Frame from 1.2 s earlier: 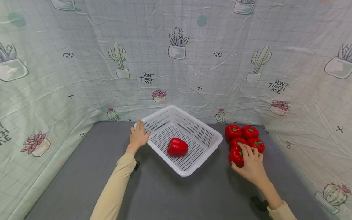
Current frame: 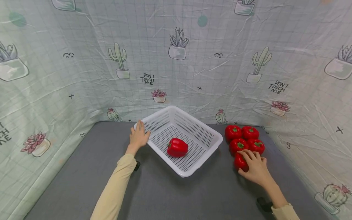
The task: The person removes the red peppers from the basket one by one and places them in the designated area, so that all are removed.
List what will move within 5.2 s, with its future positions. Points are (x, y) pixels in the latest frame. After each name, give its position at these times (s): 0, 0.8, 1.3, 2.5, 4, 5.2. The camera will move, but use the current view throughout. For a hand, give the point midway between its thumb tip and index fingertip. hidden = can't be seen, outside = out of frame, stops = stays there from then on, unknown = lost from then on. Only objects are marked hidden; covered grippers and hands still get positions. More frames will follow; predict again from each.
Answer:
red bell pepper: (244, 161) (244, 160) (244, 160) (245, 160) (251, 158) (251, 158)
right hand: (238, 162) (240, 161) (241, 163) (242, 161) (199, 136) (168, 132)

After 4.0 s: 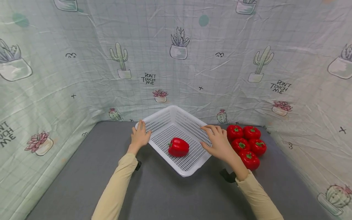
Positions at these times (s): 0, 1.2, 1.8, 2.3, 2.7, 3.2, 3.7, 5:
right hand: (200, 136) (169, 132) (169, 143) (169, 150) (169, 152) (170, 151) (170, 148) (177, 151)

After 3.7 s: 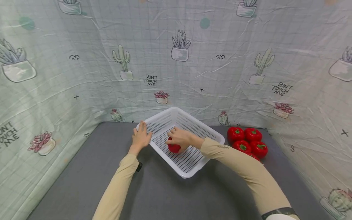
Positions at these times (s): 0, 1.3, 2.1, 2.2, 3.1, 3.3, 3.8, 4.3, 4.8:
red bell pepper: (176, 144) (182, 145) (192, 148) (193, 149) (219, 151) (226, 151) (246, 154) (266, 158) (273, 161)
right hand: (171, 149) (178, 151) (186, 153) (187, 153) (215, 151) (221, 151) (244, 152) (266, 155) (275, 156)

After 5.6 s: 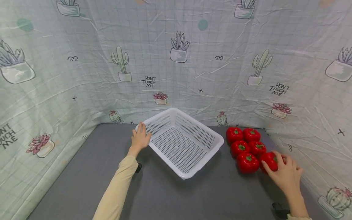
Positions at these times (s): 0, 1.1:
right hand: (268, 158) (264, 167)

